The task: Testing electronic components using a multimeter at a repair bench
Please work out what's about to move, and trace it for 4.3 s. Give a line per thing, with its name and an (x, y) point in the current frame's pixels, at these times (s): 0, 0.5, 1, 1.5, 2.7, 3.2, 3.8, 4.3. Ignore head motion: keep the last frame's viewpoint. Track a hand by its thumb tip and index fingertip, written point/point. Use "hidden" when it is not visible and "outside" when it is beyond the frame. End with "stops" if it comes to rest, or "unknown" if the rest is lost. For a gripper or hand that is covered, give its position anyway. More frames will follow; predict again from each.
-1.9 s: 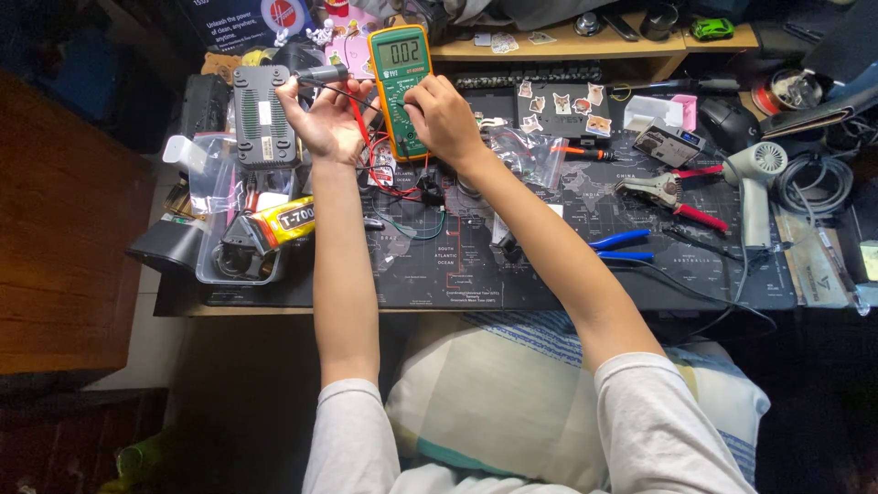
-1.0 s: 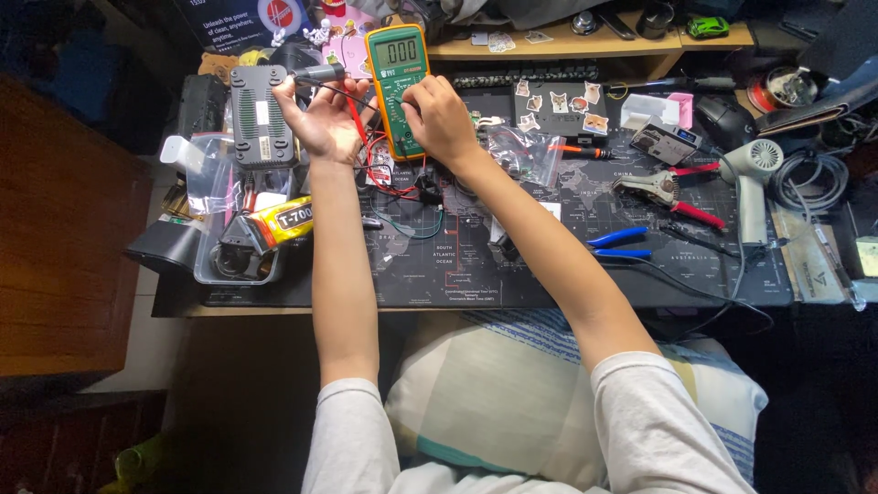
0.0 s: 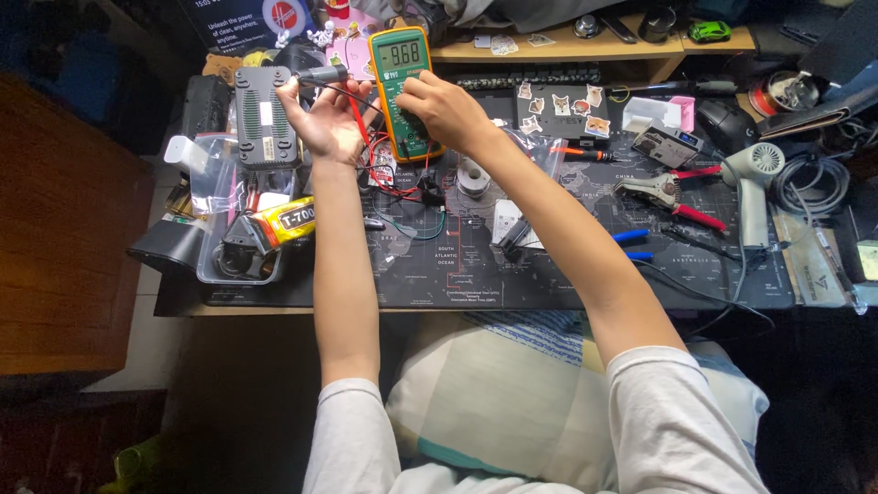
right hand: (416, 106)/(404, 105) (411, 105)/(404, 103) (410, 102)/(406, 103) (411, 102)/(407, 103) (422, 105)/(402, 96) (418, 115)/(431, 100) (419, 110)/(416, 104) (420, 108)/(413, 100)

